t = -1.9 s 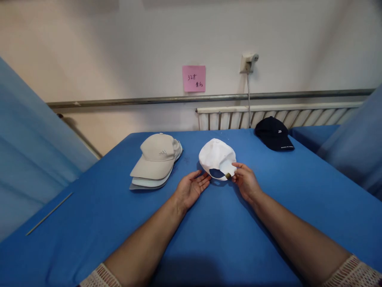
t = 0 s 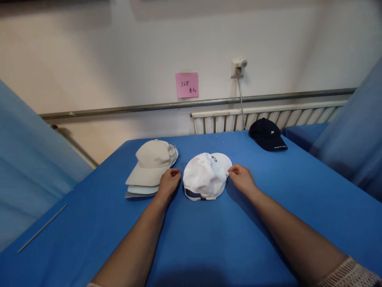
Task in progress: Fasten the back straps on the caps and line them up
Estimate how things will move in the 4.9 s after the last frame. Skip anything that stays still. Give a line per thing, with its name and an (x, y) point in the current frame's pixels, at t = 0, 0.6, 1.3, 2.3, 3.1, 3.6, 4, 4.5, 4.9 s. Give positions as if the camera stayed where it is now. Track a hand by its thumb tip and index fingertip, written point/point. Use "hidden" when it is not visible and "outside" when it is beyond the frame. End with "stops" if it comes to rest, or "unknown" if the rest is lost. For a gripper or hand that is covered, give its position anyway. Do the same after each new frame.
white cap with CK logo: (206, 175) (207, 175) (208, 182) (208, 180) (204, 166) (203, 169) stops
left hand: (182, 174)/(180, 171) (190, 175)/(191, 176) (188, 171)/(188, 172) (184, 169)/(184, 170) (176, 166)/(174, 167) (186, 171)/(185, 174) (184, 169)/(183, 173) (187, 170)/(183, 167) (186, 169)/(186, 171)
right hand: (230, 173)/(228, 173) (221, 179)/(221, 180) (217, 179)/(214, 172) (233, 166)/(236, 162) (231, 172)/(230, 174) (225, 177)/(226, 180) (223, 179)/(223, 180) stops

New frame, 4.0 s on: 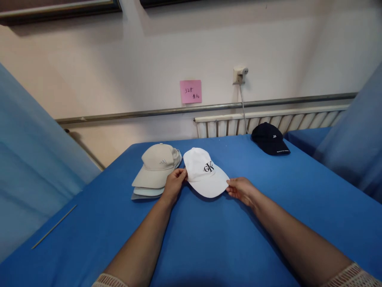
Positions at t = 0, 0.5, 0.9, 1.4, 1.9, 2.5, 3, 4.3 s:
white cap with CK logo: (205, 171) (205, 174) (206, 174) (205, 175) (204, 175) (217, 173) (216, 173) (207, 170)
left hand: (188, 171)/(187, 175) (191, 173)/(187, 170) (190, 172)/(191, 173) (192, 165)/(188, 163) (184, 162)/(188, 163) (206, 178)/(203, 175) (203, 179)/(201, 178) (187, 183)/(184, 180)
right hand: (226, 182)/(226, 182) (225, 185)/(226, 183) (225, 185)/(225, 183) (224, 185)/(225, 185) (226, 184)/(226, 185) (238, 174)/(241, 171) (236, 174)/(239, 173) (233, 175)/(238, 175)

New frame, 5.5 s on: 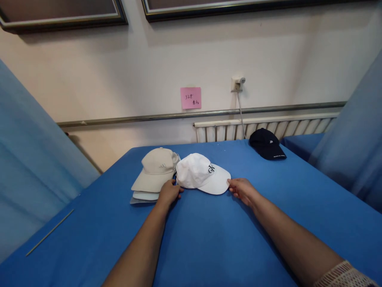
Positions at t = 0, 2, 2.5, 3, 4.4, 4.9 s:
white cap with CK logo: (201, 173) (313, 180) stops
beige cap: (156, 169) (156, 169) (156, 169) (162, 166) (196, 169) (198, 174)
left hand: (181, 188)/(180, 181) (191, 189)/(193, 185) (147, 174)/(135, 170) (155, 173)/(147, 168) (179, 174)/(176, 174) (176, 172)/(171, 167)
right hand: (228, 180)/(228, 184) (274, 207)/(276, 200) (217, 195)/(215, 194) (217, 198)/(214, 197) (222, 185)/(221, 176) (216, 193)/(217, 187)

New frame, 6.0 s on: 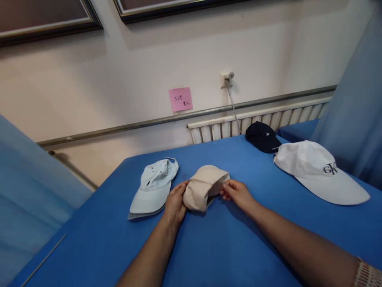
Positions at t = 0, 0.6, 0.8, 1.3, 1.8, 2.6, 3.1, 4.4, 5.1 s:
beige cap: (205, 187) (205, 183) (209, 184) (213, 179) (210, 181) (210, 179) (211, 180) (206, 182) (206, 182)
left hand: (189, 184)/(188, 183) (191, 187)/(187, 180) (190, 183)/(186, 177) (194, 180)/(190, 172) (193, 175)/(190, 172) (199, 201)/(198, 193) (216, 215)/(217, 216) (212, 205)/(212, 206) (212, 206)/(212, 205)
right hand: (221, 185)/(223, 190) (223, 182)/(226, 180) (230, 176)/(232, 175) (232, 178)/(229, 174) (233, 179)/(232, 172) (228, 186)/(223, 184) (228, 209)/(229, 205) (215, 201)/(218, 200) (213, 210)/(214, 203)

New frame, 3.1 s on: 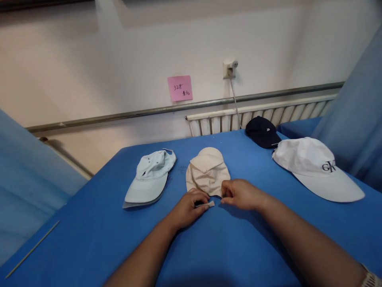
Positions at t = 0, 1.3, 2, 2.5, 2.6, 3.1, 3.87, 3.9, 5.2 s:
left hand: (210, 207)/(212, 208) (207, 198)/(207, 199) (208, 198)/(207, 198) (204, 200)/(208, 193) (206, 200)/(209, 194) (203, 199)/(206, 194) (209, 203)/(211, 194) (211, 205)/(212, 194) (208, 201)/(207, 195)
right hand: (223, 202)/(224, 198) (210, 194)/(213, 193) (208, 203)/(209, 196) (209, 200)/(211, 193) (208, 201)/(210, 195) (209, 199)/(211, 192) (210, 195)/(212, 192) (209, 196)/(212, 192) (213, 187)/(218, 188)

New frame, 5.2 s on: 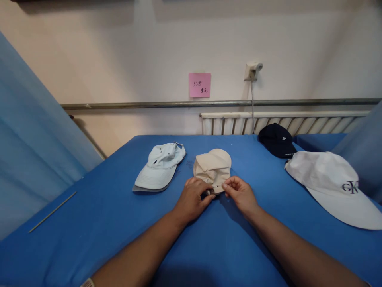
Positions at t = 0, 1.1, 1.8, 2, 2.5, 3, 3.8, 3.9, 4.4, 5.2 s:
right hand: (222, 184)/(226, 186) (220, 192)/(219, 191) (219, 191)/(224, 185) (219, 190)/(224, 184) (217, 190)/(221, 192) (220, 189)/(222, 194) (220, 188)/(223, 192) (219, 190)/(223, 192) stops

